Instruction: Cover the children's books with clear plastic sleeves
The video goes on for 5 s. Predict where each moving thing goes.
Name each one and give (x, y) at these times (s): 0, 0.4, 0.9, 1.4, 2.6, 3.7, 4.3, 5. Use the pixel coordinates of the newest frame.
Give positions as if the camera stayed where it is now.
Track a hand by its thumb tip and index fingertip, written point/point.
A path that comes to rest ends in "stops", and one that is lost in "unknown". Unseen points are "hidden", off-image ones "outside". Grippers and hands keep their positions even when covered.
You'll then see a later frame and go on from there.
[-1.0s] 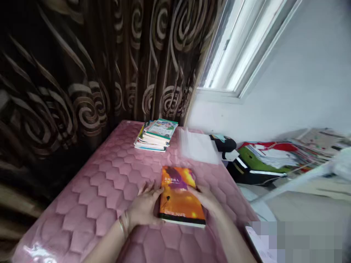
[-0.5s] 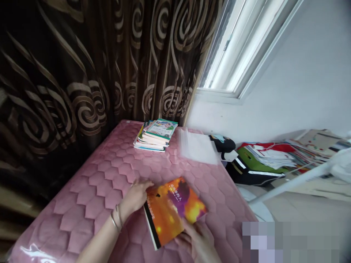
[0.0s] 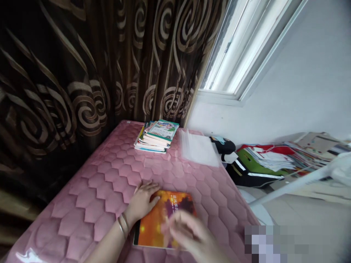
orange and purple paperback book: (163, 219) (169, 219) (169, 219) (169, 219) (164, 218) (166, 204) (166, 202) (167, 206)
clear plastic book sleeve: hidden hidden (162, 169) (162, 169) (162, 169) (162, 169) (162, 169) (170, 168)
left hand: (158, 197)/(162, 187) (159, 199)/(162, 187) (159, 198)/(162, 187) (159, 197)/(162, 187) (150, 185)/(153, 179) (148, 180)/(144, 188) (149, 176)/(148, 181) (149, 168)/(145, 168)
right hand: (170, 227)/(168, 228) (159, 149)/(155, 135) (159, 145)/(157, 132) (162, 144)/(161, 133) (173, 255)/(164, 229) (173, 175)/(170, 168) (156, 183)/(159, 168) (156, 187)/(163, 173)

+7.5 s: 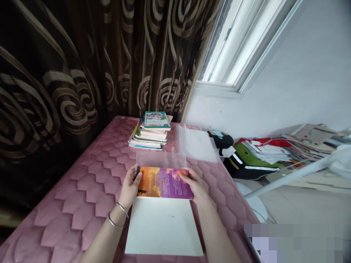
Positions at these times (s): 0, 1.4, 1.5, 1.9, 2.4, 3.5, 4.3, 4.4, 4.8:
left hand: (143, 172)/(141, 164) (143, 172)/(141, 164) (142, 172)/(140, 164) (142, 172)/(141, 165) (142, 171)/(141, 165) (145, 173)/(144, 174) (143, 173)/(142, 176) stops
right hand: (180, 173)/(181, 170) (178, 179)/(179, 168) (178, 177)/(179, 168) (177, 176)/(179, 171) (179, 173)/(179, 172) (181, 173)/(180, 173) (183, 173)/(183, 179) stops

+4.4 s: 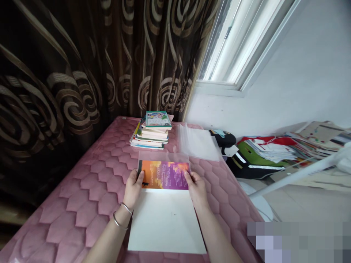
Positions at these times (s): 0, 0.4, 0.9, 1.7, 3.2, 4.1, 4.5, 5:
right hand: (184, 171)/(184, 177) (184, 172)/(184, 177) (186, 172)/(183, 174) (185, 172)/(183, 174) (185, 173)/(181, 172) stops

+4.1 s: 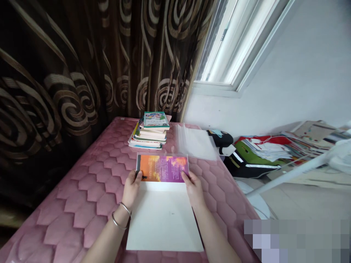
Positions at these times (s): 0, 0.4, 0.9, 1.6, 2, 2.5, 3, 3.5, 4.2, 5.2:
clear plastic book sleeve: (162, 159) (162, 159) (162, 159) (162, 159) (162, 159) (162, 160) (162, 159) (163, 160) (162, 162) (160, 169)
left hand: (143, 171)/(141, 177) (142, 171)/(141, 177) (143, 171)/(142, 177) (144, 173)/(142, 177) (144, 173)/(143, 178) (144, 172)/(144, 175) (143, 172)/(143, 176) (143, 173)/(143, 173) (143, 178)/(139, 169) (160, 183)/(161, 173)
right hand: (182, 173)/(179, 168) (182, 173)/(179, 168) (182, 173)/(179, 169) (182, 173)/(178, 168) (181, 173)/(178, 170) (181, 173)/(177, 170) (180, 174)/(177, 170) (182, 174)/(179, 169) (180, 173)/(180, 176) (178, 176)/(175, 173)

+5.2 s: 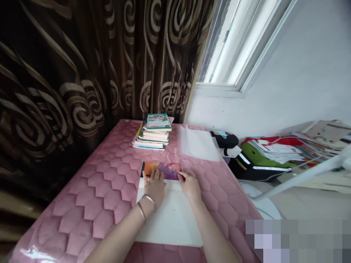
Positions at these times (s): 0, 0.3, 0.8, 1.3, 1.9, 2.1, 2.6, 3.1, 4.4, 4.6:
left hand: (162, 181)/(163, 172) (167, 175)/(162, 165) (159, 173)/(154, 163) (157, 174)/(154, 163) (146, 172)/(144, 163) (168, 174)/(167, 165) (155, 172)/(151, 162) (154, 174)/(152, 163) (154, 172)/(150, 162) (154, 172)/(150, 162)
right hand: (180, 175)/(177, 173) (180, 175)/(177, 173) (179, 175)/(179, 170) (159, 170)/(164, 164) (168, 172)/(174, 164) (170, 174)/(174, 165) (169, 172)/(174, 164) (152, 171)/(156, 165) (159, 172)/(160, 164) (157, 172)/(161, 165)

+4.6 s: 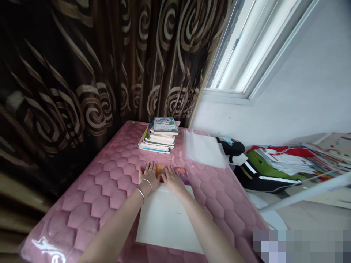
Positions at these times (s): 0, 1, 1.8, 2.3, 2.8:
left hand: (159, 174)/(155, 164) (170, 192)/(166, 180) (155, 173)/(152, 163) (156, 172)/(154, 164) (158, 172)/(157, 164)
right hand: (163, 174)/(166, 168) (176, 177)/(180, 169) (177, 175)/(180, 168) (192, 193)/(190, 188) (194, 219)/(193, 219)

